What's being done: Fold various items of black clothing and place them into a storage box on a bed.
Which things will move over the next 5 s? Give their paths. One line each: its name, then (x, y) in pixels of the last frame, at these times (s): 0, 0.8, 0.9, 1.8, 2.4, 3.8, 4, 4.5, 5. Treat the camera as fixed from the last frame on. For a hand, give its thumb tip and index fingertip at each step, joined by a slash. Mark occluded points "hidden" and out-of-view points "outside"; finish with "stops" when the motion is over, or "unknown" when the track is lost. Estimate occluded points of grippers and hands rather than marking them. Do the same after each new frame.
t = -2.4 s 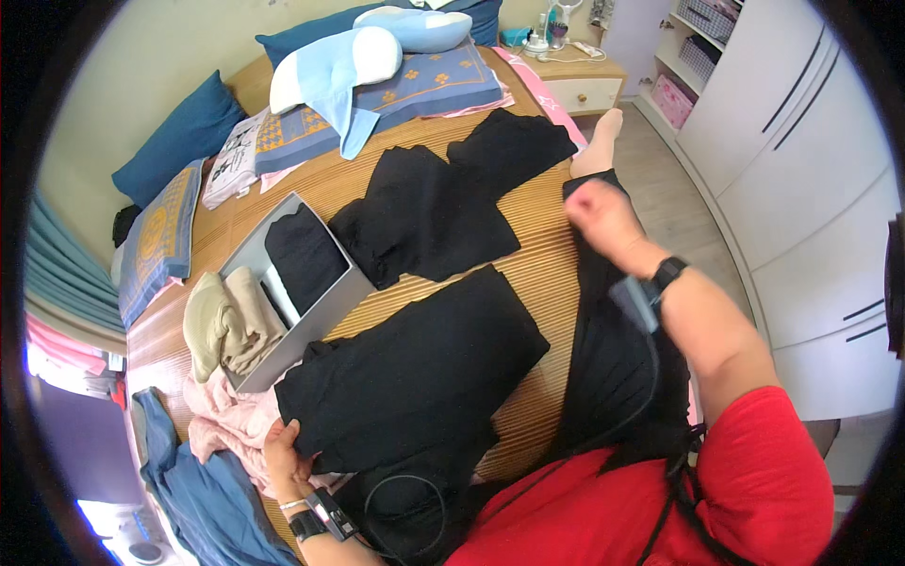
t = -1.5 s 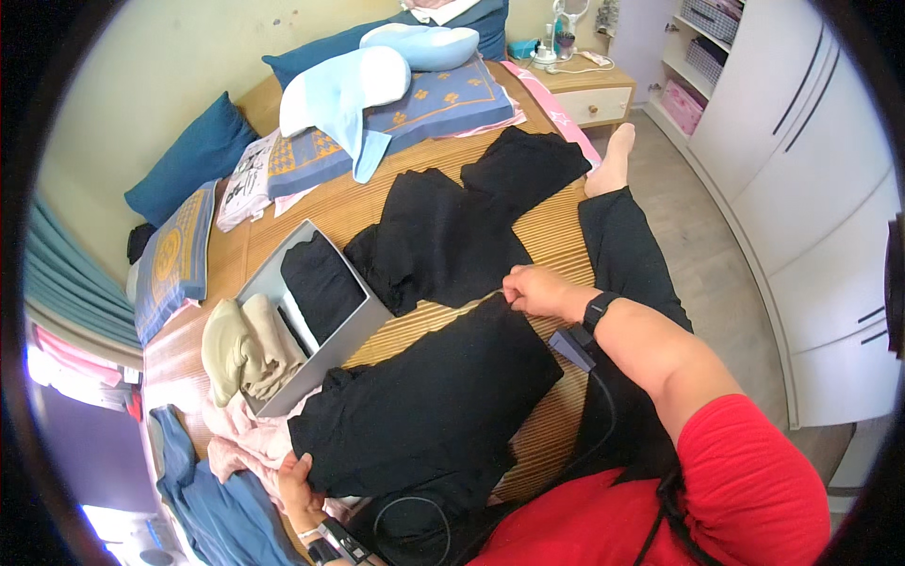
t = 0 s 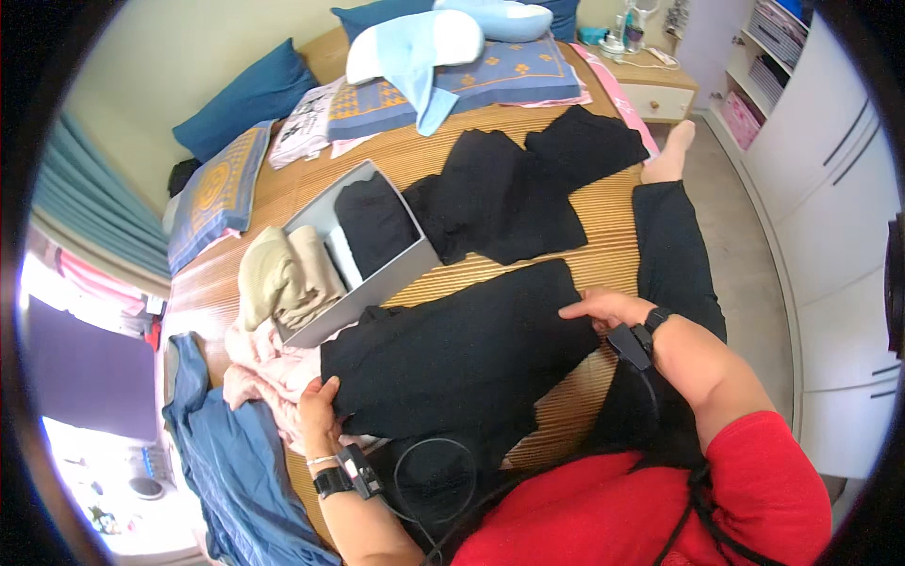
black leggings: (455, 351) (539, 294) (554, 296) (593, 281) (627, 282) (559, 301) (565, 287) (398, 309) (359, 467)
left hand: (335, 379)/(340, 371) (463, 336)/(442, 296) (505, 340)/(491, 301) (473, 325)/(449, 295) (477, 307)/(465, 270) (516, 319)/(489, 313) (519, 333)/(480, 312) (374, 344)/(331, 272) (338, 534)/(330, 491)
right hand: (560, 311)/(576, 317) (644, 230)/(633, 216) (660, 224)/(651, 211) (728, 231)/(722, 224) (729, 244)/(726, 228) (611, 310)/(616, 306) (599, 278)/(590, 254) (380, 271)/(340, 255) (399, 526)/(398, 520)

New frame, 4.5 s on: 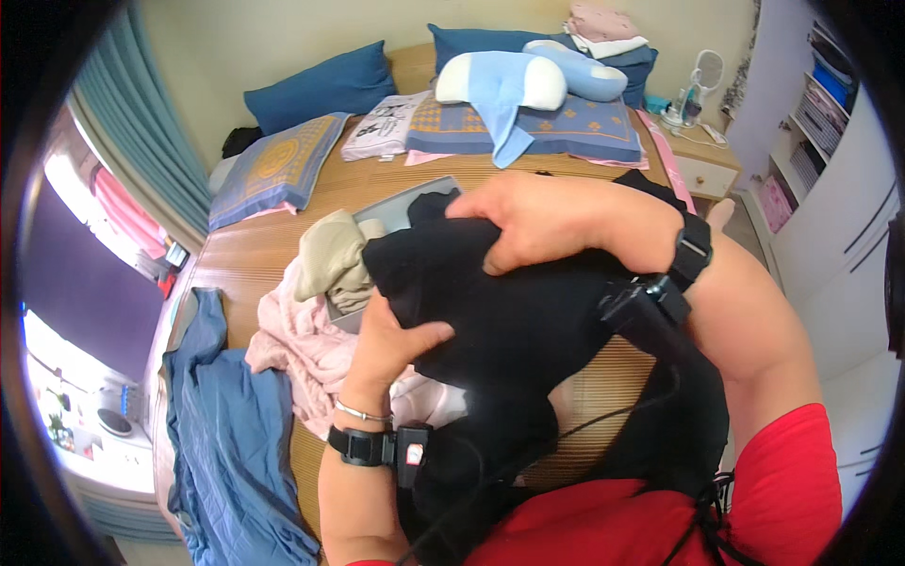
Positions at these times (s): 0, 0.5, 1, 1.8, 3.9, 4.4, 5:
black leggings: (488, 304) (389, 449) (369, 450) (391, 439) (405, 222) (443, 238) (448, 231)
left hand: (450, 333)/(422, 262) (349, 514)/(355, 469) (391, 529)/(411, 495) (350, 460)/(352, 447) (383, 241)/(380, 223) (430, 252)/(429, 245) (437, 230)/(404, 203)
right hand: (495, 264)/(456, 244) (425, 513)/(424, 507) (445, 523)/(430, 525) (434, 406)/(405, 374) (522, 341)/(514, 331) (546, 342)/(535, 339) (550, 341)/(538, 340)

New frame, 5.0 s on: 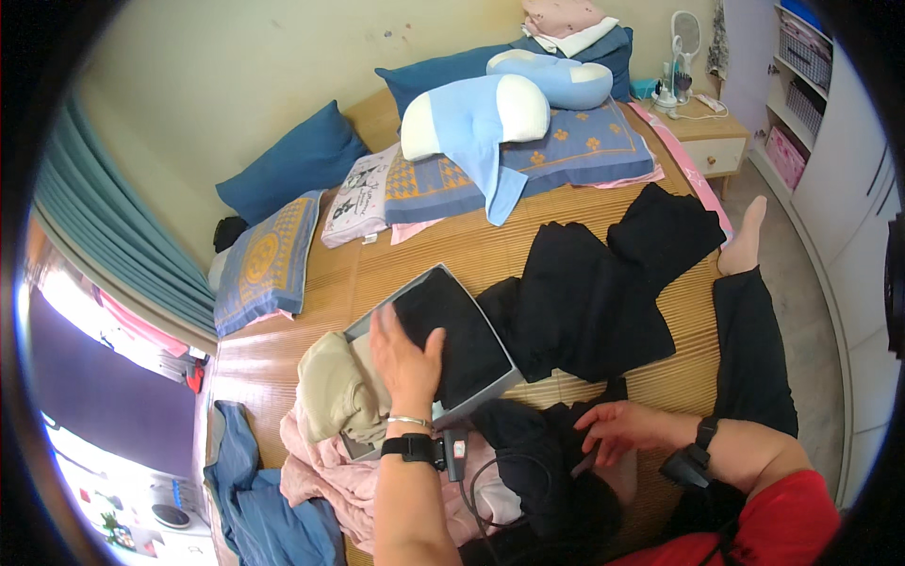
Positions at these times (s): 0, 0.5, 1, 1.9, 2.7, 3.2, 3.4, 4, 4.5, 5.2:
black fleece-lined pants: (591, 304) (591, 304) (587, 301) (734, 318) (587, 419) (589, 427) (573, 440) (596, 424) (563, 450) (592, 395)
left hand: (441, 335)/(395, 312) (491, 360)/(459, 306) (611, 451)/(597, 422) (572, 426)/(572, 399) (506, 462)/(501, 440) (507, 464)/(502, 442) (506, 463)/(503, 444) (517, 476)/(513, 454) (520, 487)/(511, 462) (531, 481)/(532, 468)
right hand: (593, 433)/(580, 428) (581, 439)/(570, 434) (606, 322)/(595, 314) (819, 259)/(783, 201) (685, 352)/(683, 337) (681, 362)/(667, 346) (646, 418)/(642, 369) (679, 342)/(664, 316) (601, 416)/(586, 377) (642, 241)/(631, 219)

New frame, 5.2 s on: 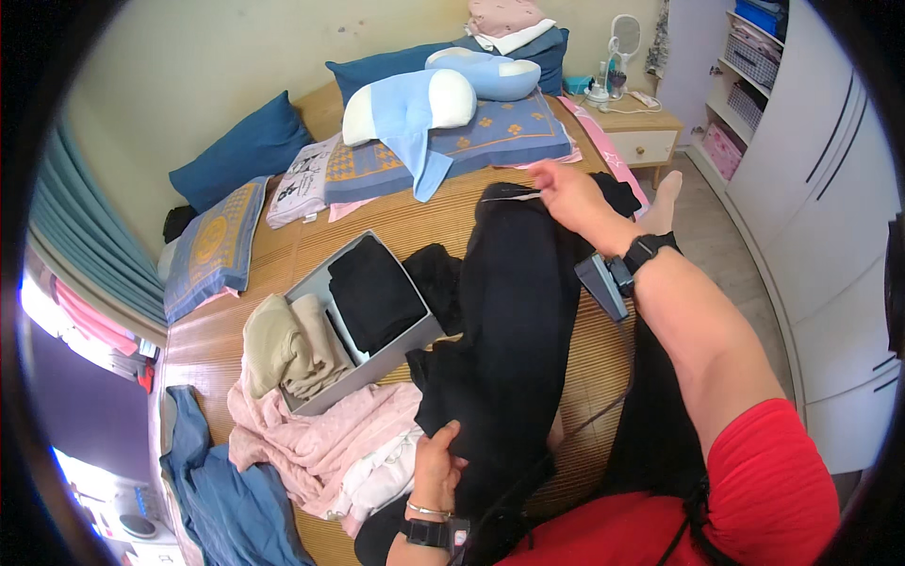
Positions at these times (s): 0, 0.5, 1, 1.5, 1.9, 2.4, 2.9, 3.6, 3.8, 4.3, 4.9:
black fleece-lined pants: (502, 340) (504, 343) (532, 360) (608, 335) (568, 201) (536, 309) (537, 321) (552, 339) stops
left hand: (455, 427)/(456, 416) (462, 422)/(474, 409) (491, 462)/(455, 417) (478, 418)/(437, 353) (419, 124)/(394, 94) (535, 431)/(538, 414) (559, 399)/(554, 387) (552, 410)/(563, 412) (537, 396)/(540, 386) (532, 377)/(526, 375) (534, 367)/(540, 366)
right hand: (539, 202)/(530, 185) (531, 471)/(493, 418) (584, 449)/(560, 428) (697, 284)/(683, 246) (614, 60)/(595, 39) (625, 366)/(611, 366) (607, 399)/(594, 394) (610, 402)/(594, 395) (597, 372)/(586, 361) (593, 362)/(590, 350) (609, 392)/(599, 376)

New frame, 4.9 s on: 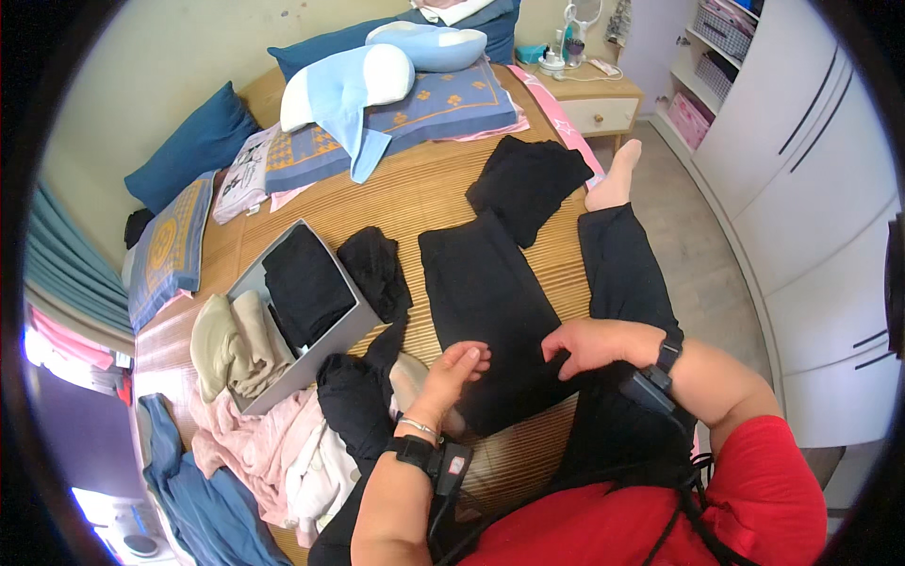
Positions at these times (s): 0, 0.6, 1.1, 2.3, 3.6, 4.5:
black fleece-lined pants: (495, 318) (497, 325) (488, 299) (465, 282) (492, 353) (504, 363)
left hand: (477, 352)/(486, 350) (416, 348)/(448, 342) (522, 390)/(512, 341) (447, 335)/(433, 293) (457, 358)/(481, 360) (480, 379)/(462, 353)
right hand: (561, 378)/(551, 361) (515, 268)/(499, 253) (482, 311)/(467, 278) (528, 254)/(499, 258) (535, 382)/(504, 370) (523, 363)/(514, 334)

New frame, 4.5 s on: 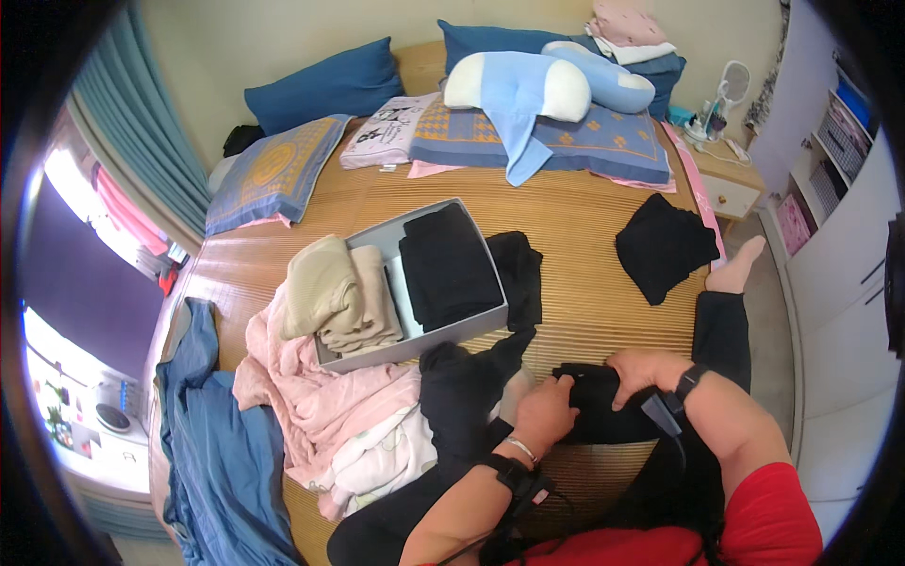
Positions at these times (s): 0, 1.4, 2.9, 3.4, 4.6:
black fleece-lined pants: (601, 403) (416, 272) (389, 259) (394, 263) (399, 270)
left hand: (576, 411)/(568, 382) (357, 333)/(350, 314) (352, 336)/(350, 317) (349, 336)/(345, 312) (541, 444)/(513, 423)
right hand: (618, 409)/(615, 379) (417, 259)/(446, 219) (407, 314)/(399, 289) (422, 300)/(410, 255) (540, 413)/(527, 397)

